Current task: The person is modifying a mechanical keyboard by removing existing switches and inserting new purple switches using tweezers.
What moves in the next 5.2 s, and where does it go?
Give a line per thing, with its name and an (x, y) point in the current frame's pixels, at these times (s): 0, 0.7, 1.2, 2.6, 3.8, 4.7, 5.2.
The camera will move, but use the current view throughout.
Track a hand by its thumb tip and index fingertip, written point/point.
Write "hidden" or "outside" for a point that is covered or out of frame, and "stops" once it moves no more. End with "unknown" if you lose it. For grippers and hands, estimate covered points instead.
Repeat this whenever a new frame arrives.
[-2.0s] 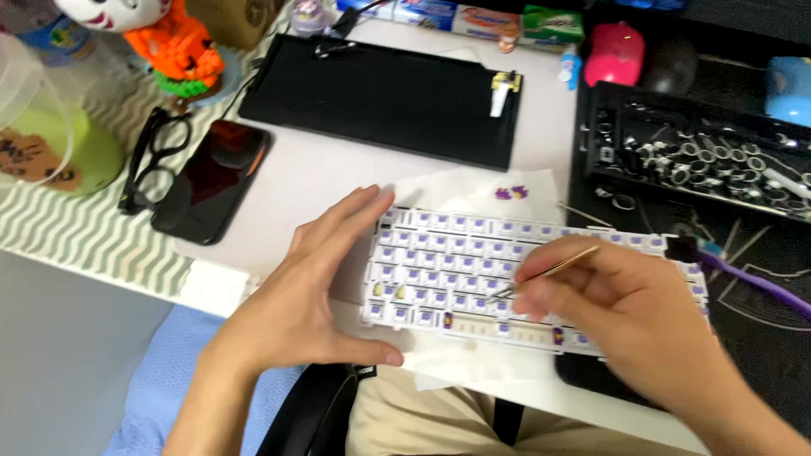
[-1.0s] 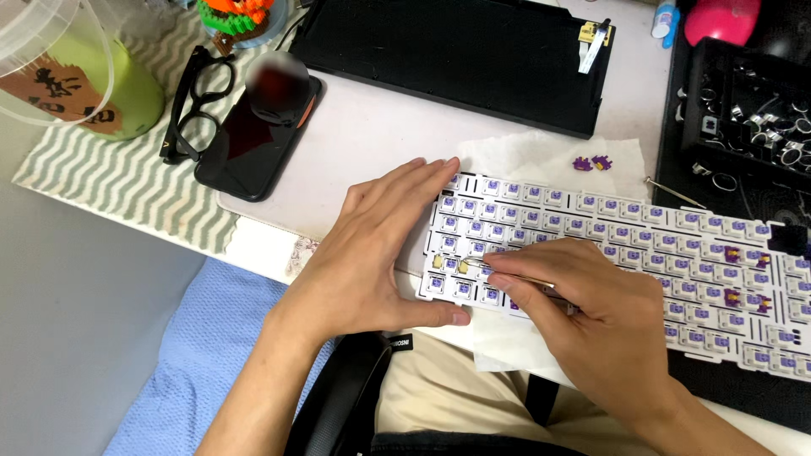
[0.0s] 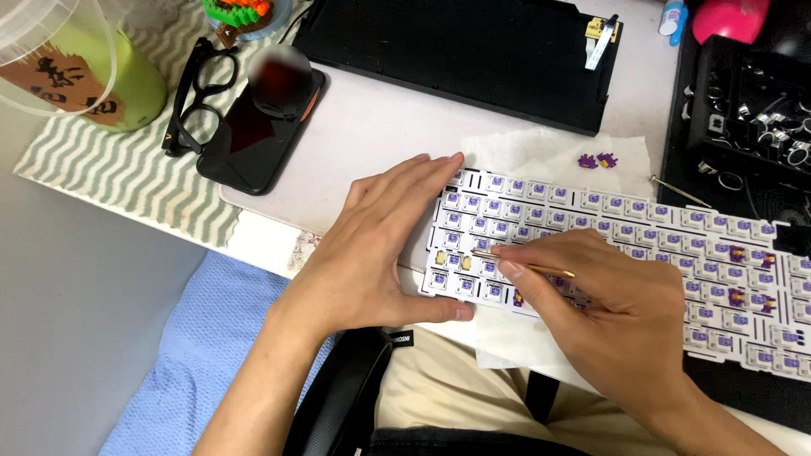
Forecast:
gold metal tweezers: (525, 265) (566, 246) (510, 242) (515, 244) (512, 253) (545, 223) (611, 199)
left hand: (472, 319)/(460, 160) (469, 321)/(456, 158) (471, 319)/(459, 158) (472, 319)/(459, 161) (471, 320)/(460, 162) (497, 250)/(487, 239) (447, 199)/(483, 200)
right hand: (504, 266)/(501, 258) (542, 249)/(537, 238) (495, 252)/(485, 237) (507, 245)/(494, 243) (501, 251)/(484, 255) (526, 235)/(520, 220) (613, 200)/(593, 197)

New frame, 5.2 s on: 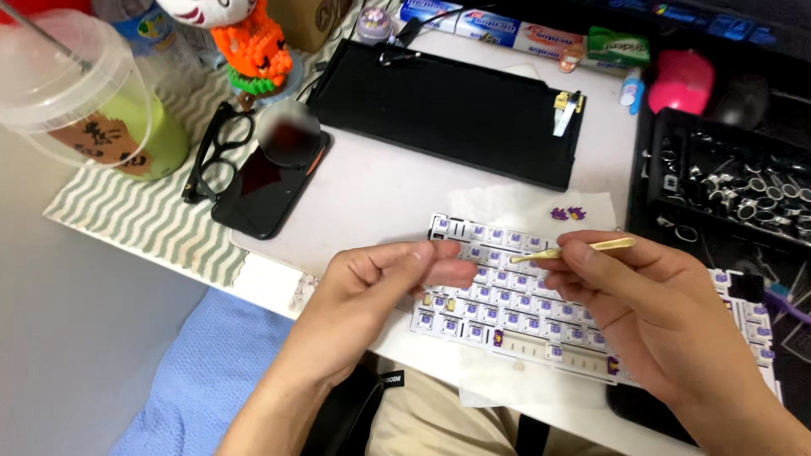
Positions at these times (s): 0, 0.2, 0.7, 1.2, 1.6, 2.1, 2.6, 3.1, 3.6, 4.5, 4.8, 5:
gold metal tweezers: (573, 251) (625, 250) (729, 288) (731, 315) (711, 317) (700, 293) (689, 258) (647, 228) (615, 199) (615, 200) (631, 199) (638, 200)
left hand: (428, 250)/(461, 250) (432, 231)/(448, 212) (477, 212)/(463, 210) (471, 207)/(468, 209) (480, 216)/(469, 215) (460, 206)/(444, 213) (325, 259)/(317, 259) (341, 280)/(334, 273) (428, 230)/(427, 229) (368, 193)/(365, 178) (316, 175)/(291, 115) (323, 171)/(283, 104)
right hand: (574, 252)/(558, 249) (629, 253)/(607, 238) (734, 293)/(714, 277) (728, 322)/(708, 298) (707, 319)/(685, 303) (700, 299)/(678, 281) (678, 264)/(662, 251) (631, 235)/(620, 223) (609, 199)/(597, 195) (610, 202)/(595, 204) (621, 199)/(603, 200) (628, 201)/(609, 204)

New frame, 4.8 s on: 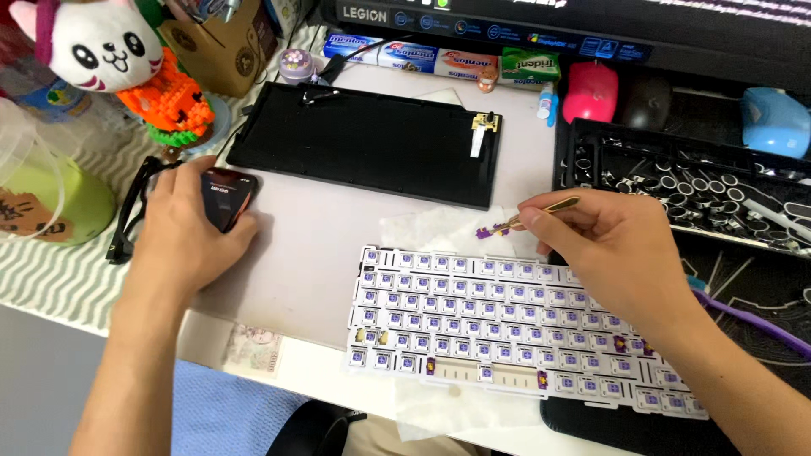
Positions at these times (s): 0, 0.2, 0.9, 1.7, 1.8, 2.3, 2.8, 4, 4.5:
gold metal tweezers: (540, 213) (545, 214) (539, 208) (516, 213) (518, 216) (552, 215) (556, 241) (463, 320) (501, 311)
purple and yellow stabilizer housing: (483, 233) (483, 233) (483, 233) (483, 233) (483, 233) (486, 236) (493, 240) (384, 311) (388, 309)
left hand: (246, 217)/(214, 161) (255, 212)/(208, 151) (355, 215)/(359, 196) (454, 239)/(457, 227) (459, 244)/(462, 229) (470, 244)/(481, 234) (492, 251)/(497, 247) (382, 321)/(391, 310) (384, 321)/(394, 305)
right hand: (530, 214)/(517, 215) (535, 215)/(522, 219) (534, 207)/(521, 211) (516, 220)/(503, 207) (521, 221)/(509, 209) (555, 219)/(544, 202) (549, 245)/(537, 237) (457, 330)/(440, 311) (493, 317)/(478, 301)

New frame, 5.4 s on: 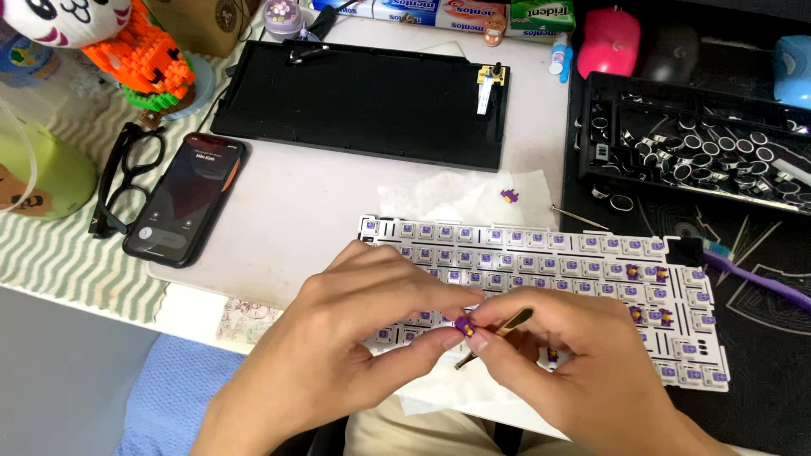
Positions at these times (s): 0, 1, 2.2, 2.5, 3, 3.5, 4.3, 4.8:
gold metal tweezers: (493, 338) (487, 339) (414, 288) (413, 286) (405, 280) stops
purple and yellow stabilizer housing: (465, 327) (382, 326) (345, 319) (347, 314) (350, 317) (359, 308) stops
left hand: (463, 336)/(477, 305) (381, 337)/(379, 326) (344, 333)/(344, 329) (346, 329)/(348, 320) (352, 332)/(346, 339) (363, 322)/(356, 328) (358, 321)/(364, 302) (362, 322)/(361, 310)
right hand: (473, 340)/(471, 332) (466, 345)/(445, 323) (402, 298)/(396, 288) (399, 293)/(393, 283) (389, 291)/(384, 285) (392, 287)/(386, 281) stops

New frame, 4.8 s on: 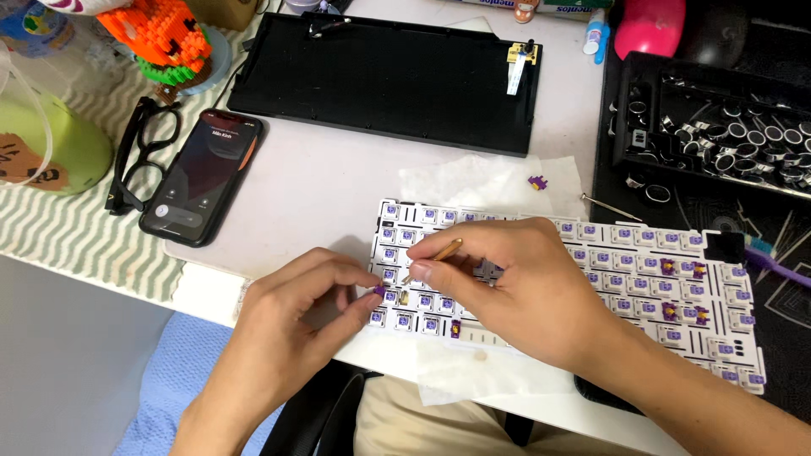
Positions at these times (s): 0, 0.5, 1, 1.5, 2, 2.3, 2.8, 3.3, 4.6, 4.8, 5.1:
gold metal tweezers: (431, 261) (460, 311) (452, 314) (452, 309) (451, 302) (452, 301) (458, 294) (458, 290) (446, 312) (446, 309) (448, 303)
left hand: (379, 305)/(378, 292) (376, 303)/(373, 295) (376, 302)/(373, 294) (375, 303)/(372, 294) (372, 302)/(372, 295) (375, 301)/(374, 292) (370, 305)/(372, 295) (361, 310)/(372, 300) (366, 307)/(371, 297) (378, 308)/(370, 301) (371, 311)/(369, 307)
right hand: (415, 270)/(411, 264) (431, 325)/(415, 308) (429, 330)/(413, 306) (433, 320)/(414, 301) (435, 313)/(420, 294) (433, 311)/(418, 296) (430, 305)/(417, 288) (434, 298)/(422, 289) (433, 325)/(416, 311) (435, 317)/(416, 308) (431, 311)/(414, 295)

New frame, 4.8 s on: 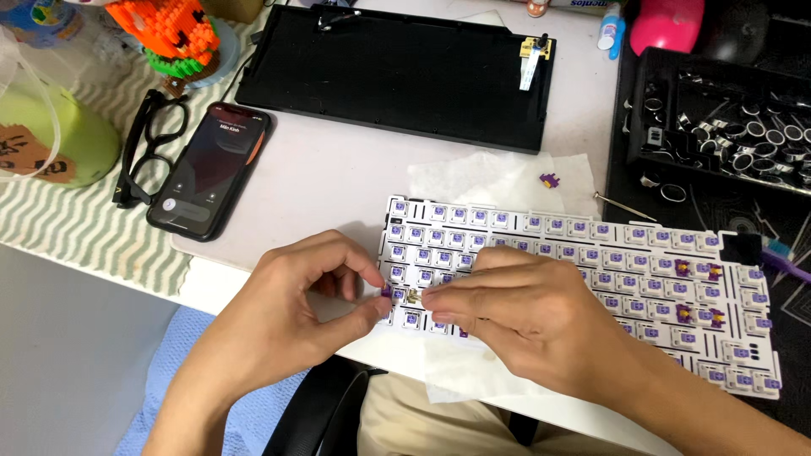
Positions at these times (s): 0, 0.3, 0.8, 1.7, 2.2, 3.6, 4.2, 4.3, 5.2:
gold metal tweezers: (456, 309) (458, 303) (462, 300) (463, 297) (466, 299) (483, 323) (459, 324) (458, 322) (469, 292)
right hand: (445, 317)/(425, 307) (441, 311)/(424, 294) (436, 311)/(423, 293) (437, 307)/(423, 291) (438, 311)/(427, 295) (451, 334)/(438, 315) (435, 333)/(420, 313) (438, 328)/(423, 312) (443, 298)/(429, 286)

